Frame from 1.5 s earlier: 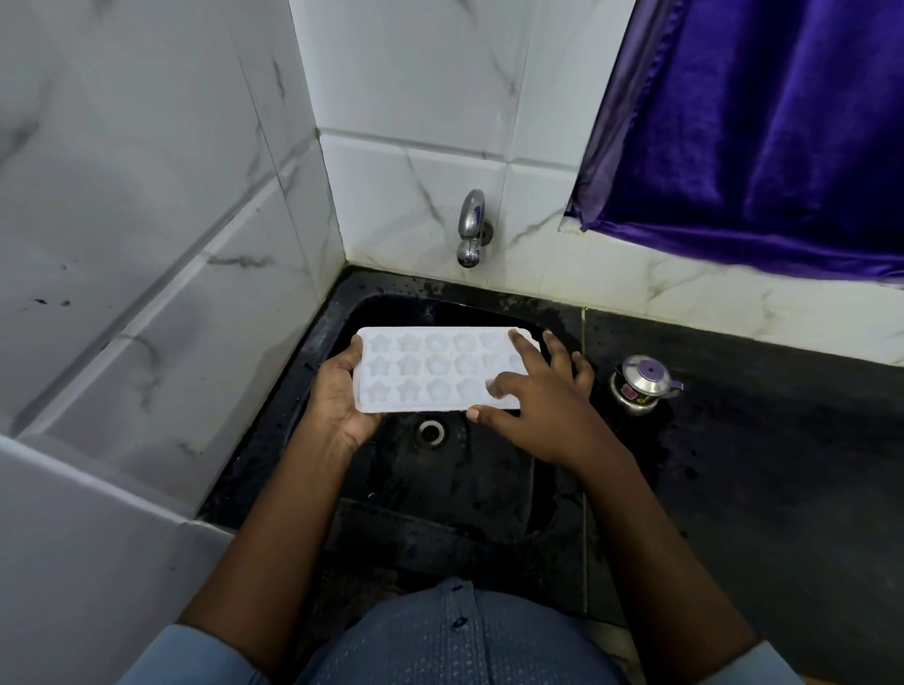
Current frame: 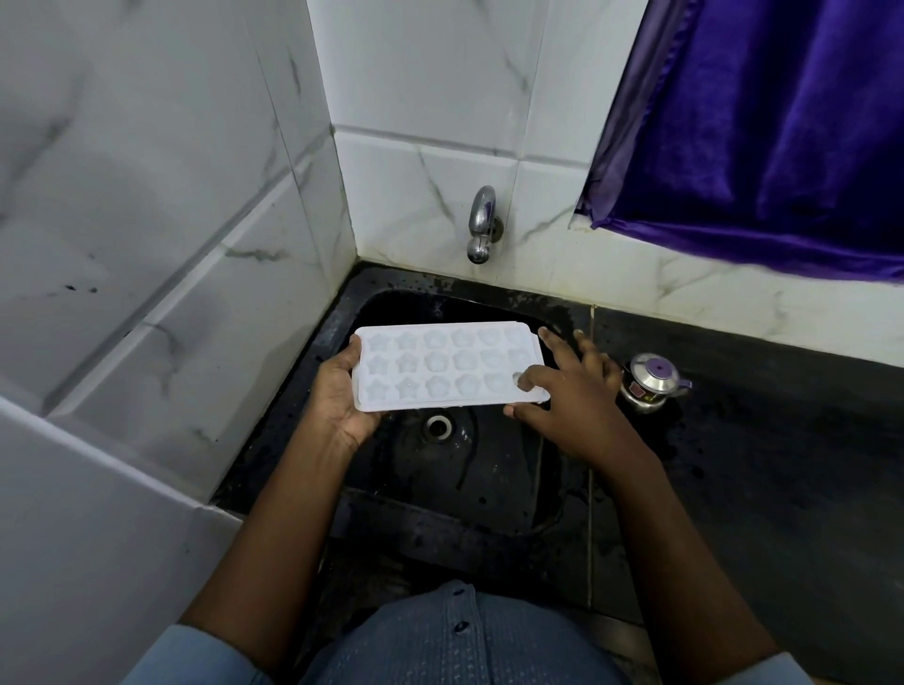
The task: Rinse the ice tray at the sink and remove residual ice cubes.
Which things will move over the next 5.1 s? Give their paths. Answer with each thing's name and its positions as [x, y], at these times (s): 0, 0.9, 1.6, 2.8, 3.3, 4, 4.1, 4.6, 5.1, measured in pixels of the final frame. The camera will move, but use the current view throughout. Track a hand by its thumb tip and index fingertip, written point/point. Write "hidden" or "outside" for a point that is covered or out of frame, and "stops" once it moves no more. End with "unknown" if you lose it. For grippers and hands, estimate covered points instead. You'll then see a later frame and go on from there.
white plastic ice tray: [449, 366] [444, 341] [445, 268] [443, 204] [440, 187] [439, 213] [441, 229] [436, 304] [436, 321]
left hand: [365, 338]/[399, 342] [363, 308]/[392, 316] [370, 214]/[391, 224] [362, 118]/[390, 149] [344, 109]/[372, 118] [354, 158]/[374, 143] [352, 185]/[370, 168] [351, 304]/[360, 295] [350, 334]/[347, 308]
right hand: [507, 410]/[517, 392] [528, 323]/[511, 326] [530, 262]/[519, 268] [537, 236]/[539, 223] [538, 217]/[544, 203] [527, 234]/[535, 226] [532, 241]/[540, 238] [525, 300]/[526, 285] [523, 327]/[523, 318]

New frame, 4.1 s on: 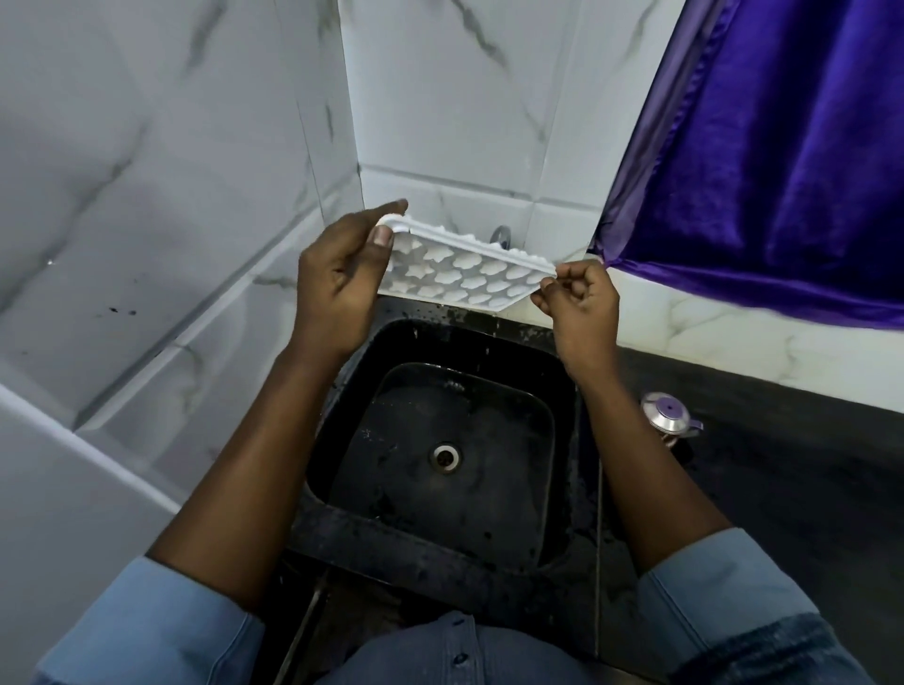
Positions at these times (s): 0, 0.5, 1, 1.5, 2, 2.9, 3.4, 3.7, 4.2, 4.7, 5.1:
white plastic ice tray: [460, 267] [451, 336] [450, 352] [462, 368] [462, 365] [460, 365] [475, 361] [469, 348] [446, 339] [445, 337] [441, 332]
left hand: [380, 225]/[398, 210] [370, 333]/[379, 324] [366, 361]/[364, 336] [381, 391]/[374, 344] [379, 388]/[376, 346] [375, 364]/[384, 351] [401, 316]/[409, 339] [398, 304]/[421, 323] [380, 304]/[407, 318] [378, 301]/[403, 316] [372, 299]/[398, 312]
right hand: [546, 280]/[554, 278] [538, 336]/[539, 322] [535, 362]/[535, 353] [545, 389]/[538, 359] [552, 389]/[539, 361] [543, 385]/[535, 355] [541, 341]/[546, 353] [534, 301]/[527, 329] [498, 277]/[495, 294] [492, 278]/[494, 284] [491, 277]/[493, 284]

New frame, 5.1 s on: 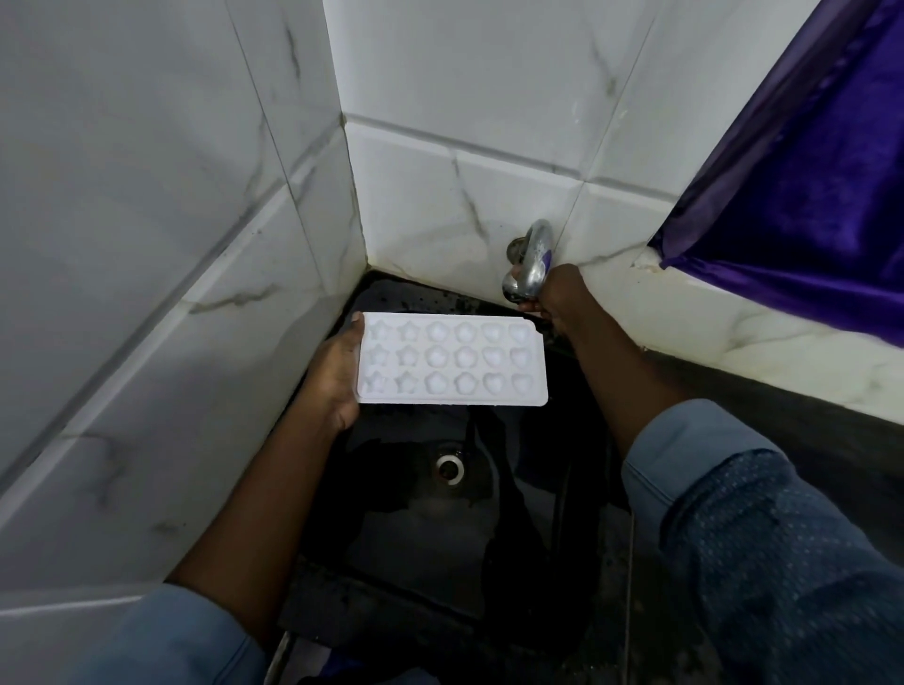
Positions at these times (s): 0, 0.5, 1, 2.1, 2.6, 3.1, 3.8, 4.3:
white plastic ice tray: [452, 359] [448, 355] [451, 353] [551, 354] [516, 354] [504, 362] [498, 359] [485, 382]
left hand: [362, 315]/[397, 330] [361, 311]/[391, 324] [361, 310]/[393, 324] [461, 306]/[505, 328] [425, 310]/[468, 330] [417, 319]/[464, 338] [405, 318]/[458, 336] [388, 347]/[445, 361]
right hand: [517, 276]/[517, 283] [521, 278]/[525, 285] [529, 280]/[527, 293] [652, 360]/[635, 358] [502, 360]/[547, 325] [480, 384]/[506, 334] [467, 383]/[500, 330] [413, 426]/[431, 358]

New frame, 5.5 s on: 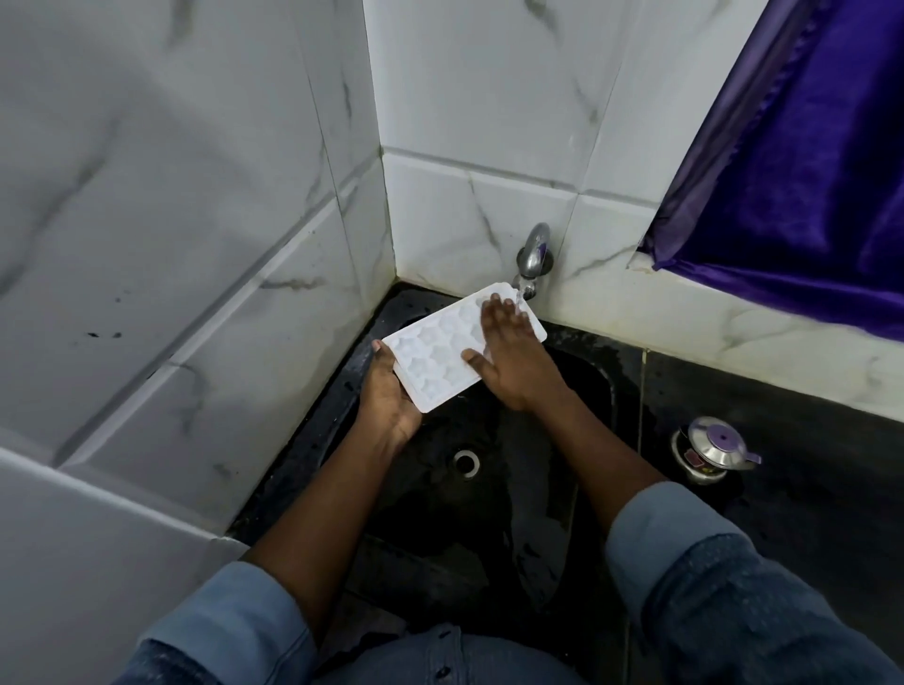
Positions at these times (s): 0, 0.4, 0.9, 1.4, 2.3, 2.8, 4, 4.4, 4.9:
white plastic ice tray: [463, 346] [464, 346] [477, 360] [501, 367] [574, 329] [529, 321] [466, 372] [473, 373] [528, 371]
left hand: [383, 336]/[435, 338] [383, 337]/[438, 341] [393, 344]/[446, 350] [418, 347]/[470, 357] [496, 314]/[535, 326] [457, 305]/[498, 318] [407, 350]/[427, 352] [468, 369]/[467, 358] [490, 369]/[492, 356]
right hand: [466, 353]/[488, 305] [431, 390]/[436, 328] [437, 403]/[442, 343] [455, 422]/[459, 364] [509, 353]/[529, 314] [493, 369]/[510, 321] [533, 354]/[529, 357] [463, 402]/[463, 367] [544, 399]/[547, 359]

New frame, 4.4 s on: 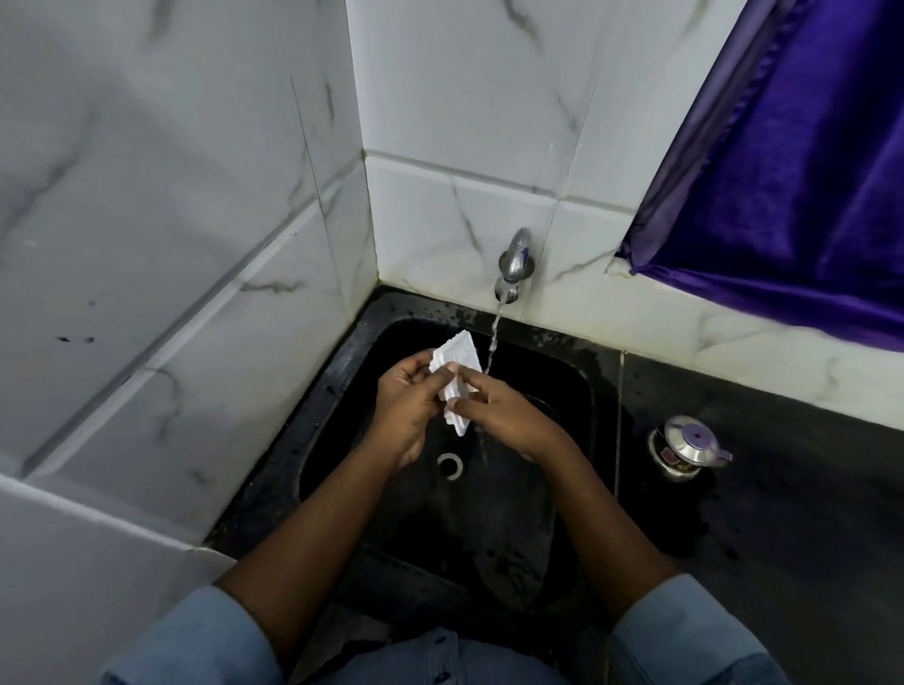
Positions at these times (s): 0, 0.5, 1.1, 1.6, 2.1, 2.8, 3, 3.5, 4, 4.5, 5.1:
white plastic ice tray: [458, 376] [511, 373] [527, 368] [547, 362] [527, 357] [448, 346] [434, 347] [445, 348] [469, 357] [531, 356] [480, 335]
left hand: [452, 372]/[451, 361] [474, 371]/[476, 359] [461, 344]/[468, 338] [484, 340]/[481, 335] [466, 334]/[461, 331] [387, 342]/[382, 332] [372, 339]/[368, 331] [375, 348]/[379, 338] [397, 349]/[398, 334] [453, 345]/[454, 320] [402, 311]/[408, 298]
right hand: [448, 404]/[447, 370] [527, 400]/[530, 361] [562, 401]/[563, 367] [586, 394]/[610, 371] [569, 384]/[583, 359] [504, 352]/[501, 340] [489, 352]/[485, 339] [505, 341]/[501, 336] [536, 356]/[533, 353] [595, 370]/[591, 368] [545, 352]/[540, 342]

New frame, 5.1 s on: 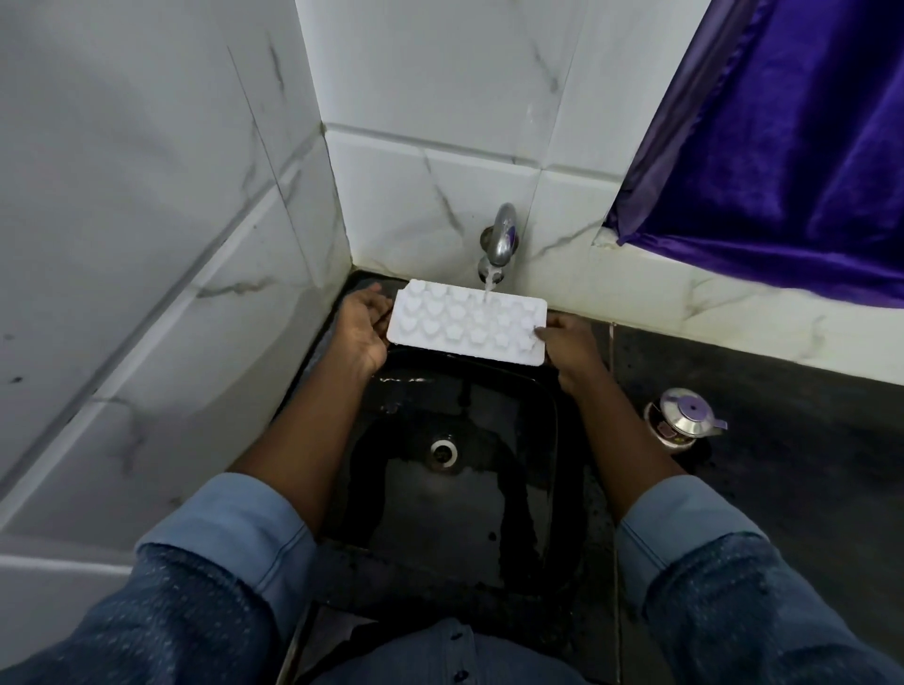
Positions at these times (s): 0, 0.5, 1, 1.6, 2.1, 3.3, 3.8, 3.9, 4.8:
white plastic ice tray: [468, 322] [451, 333] [508, 342] [524, 346] [429, 328] [494, 324] [447, 300] [457, 304] [465, 331]
left hand: [383, 303]/[388, 288] [379, 319]/[387, 315] [431, 354]/[429, 322] [440, 346]/[442, 318] [353, 322]/[366, 303] [412, 306]/[421, 290] [362, 302]/[369, 287] [371, 299]/[381, 284] [388, 321]/[399, 311]
right hand: [536, 334]/[531, 324] [535, 343]/[521, 330] [574, 369]/[583, 321] [602, 361]/[600, 346] [503, 335]/[502, 327] [565, 341]/[566, 329] [522, 312]/[515, 293] [533, 313]/[526, 296] [537, 326]/[534, 317]

